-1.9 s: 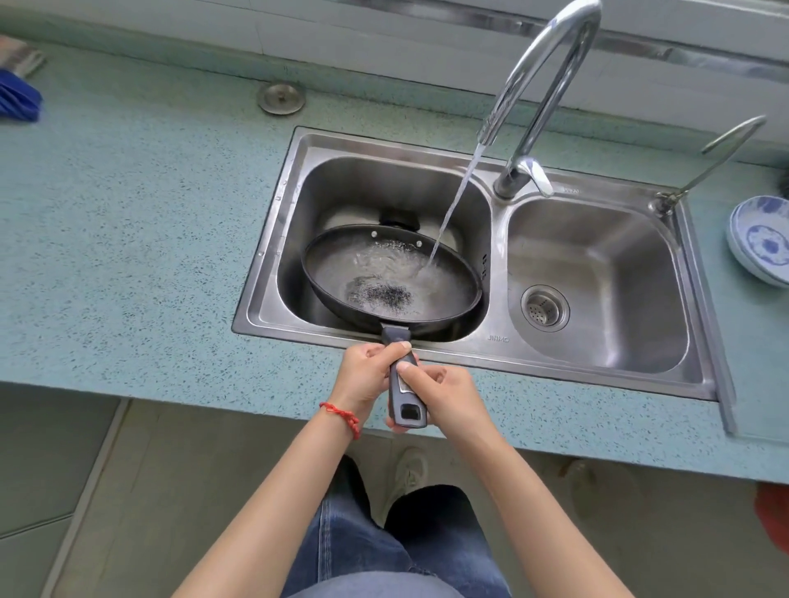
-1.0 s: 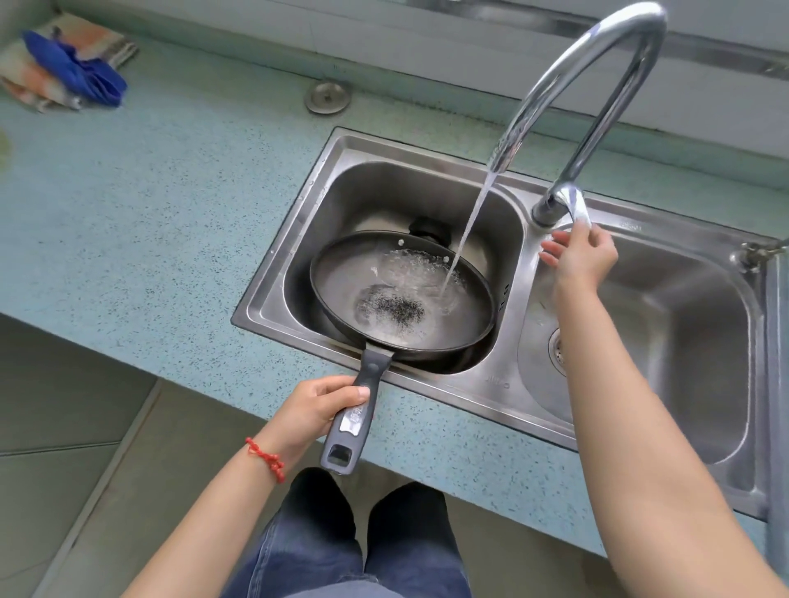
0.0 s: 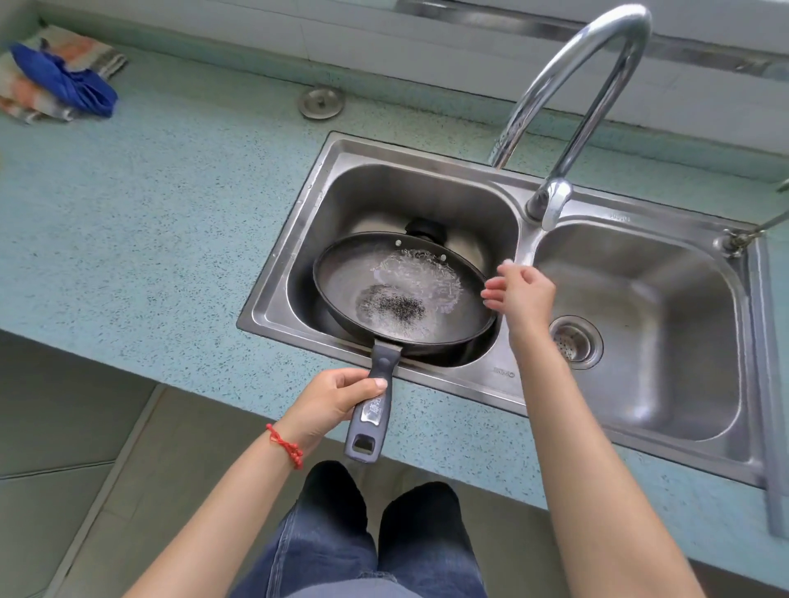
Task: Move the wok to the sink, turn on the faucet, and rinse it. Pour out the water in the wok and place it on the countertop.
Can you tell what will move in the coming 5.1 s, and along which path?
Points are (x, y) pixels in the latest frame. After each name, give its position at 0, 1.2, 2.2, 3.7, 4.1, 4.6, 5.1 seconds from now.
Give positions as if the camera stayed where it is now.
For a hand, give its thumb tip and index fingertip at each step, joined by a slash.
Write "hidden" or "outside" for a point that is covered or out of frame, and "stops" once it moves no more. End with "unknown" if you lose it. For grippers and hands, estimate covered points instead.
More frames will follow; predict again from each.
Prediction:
black wok with long handle: (404, 291) (363, 280) (337, 219) (344, 210) (346, 231) (340, 242) (343, 239)
left hand: (386, 383)/(394, 390) (387, 407)/(391, 417) (399, 400)/(387, 411) (369, 385)/(359, 389) (374, 398)/(362, 396) stops
right hand: (503, 264)/(494, 275) (345, 444)/(348, 456) (358, 466)/(362, 462) (334, 450)/(332, 464) (325, 468)/(318, 477) stops

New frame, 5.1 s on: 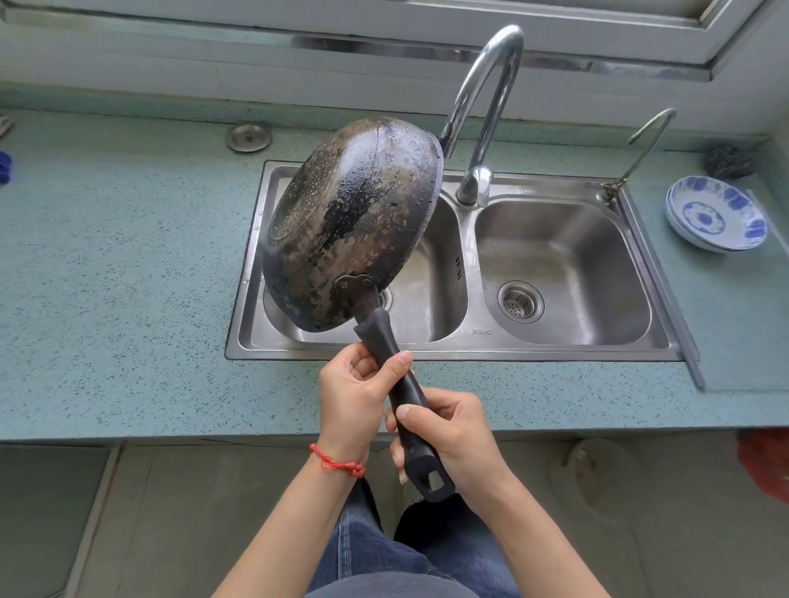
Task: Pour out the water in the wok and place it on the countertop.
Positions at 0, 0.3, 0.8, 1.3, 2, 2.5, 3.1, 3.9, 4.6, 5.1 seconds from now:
black wok with long handle: (353, 223) (350, 220) (323, 185) (305, 225) (284, 216) (300, 245) (166, 505) hidden hidden hidden
left hand: (408, 352)/(400, 353) (405, 351)/(399, 352) (406, 343)/(408, 345) (406, 335)/(421, 344) (366, 341)/(386, 345) (396, 358)/(411, 368) (353, 513)/(377, 520) outside unknown
right hand: (394, 417)/(388, 429) (395, 414)/(389, 427) (406, 400)/(400, 400) (397, 395)/(401, 364) (359, 392)/(358, 416) (408, 408)/(409, 429) (406, 576)/outside outside unknown

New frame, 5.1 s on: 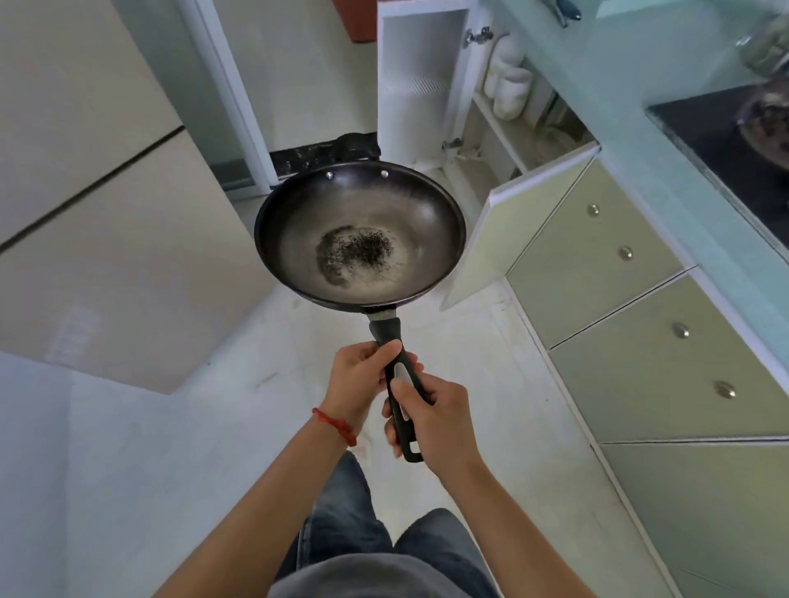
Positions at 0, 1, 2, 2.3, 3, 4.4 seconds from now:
black wok with long handle: (360, 235) (393, 16) outside outside outside outside
left hand: (396, 343)/(411, 357) (408, 93)/(417, 105) (500, 39)/(499, 40) (549, 34)/(546, 40) (610, 26)/(608, 37) (649, 52)/(649, 50)
right hand: (394, 377)/(395, 404) (406, 88)/(402, 96) (481, 32)/(466, 39) (532, 29)/(516, 38) (595, 23)/(582, 31) (644, 45)/(634, 47)

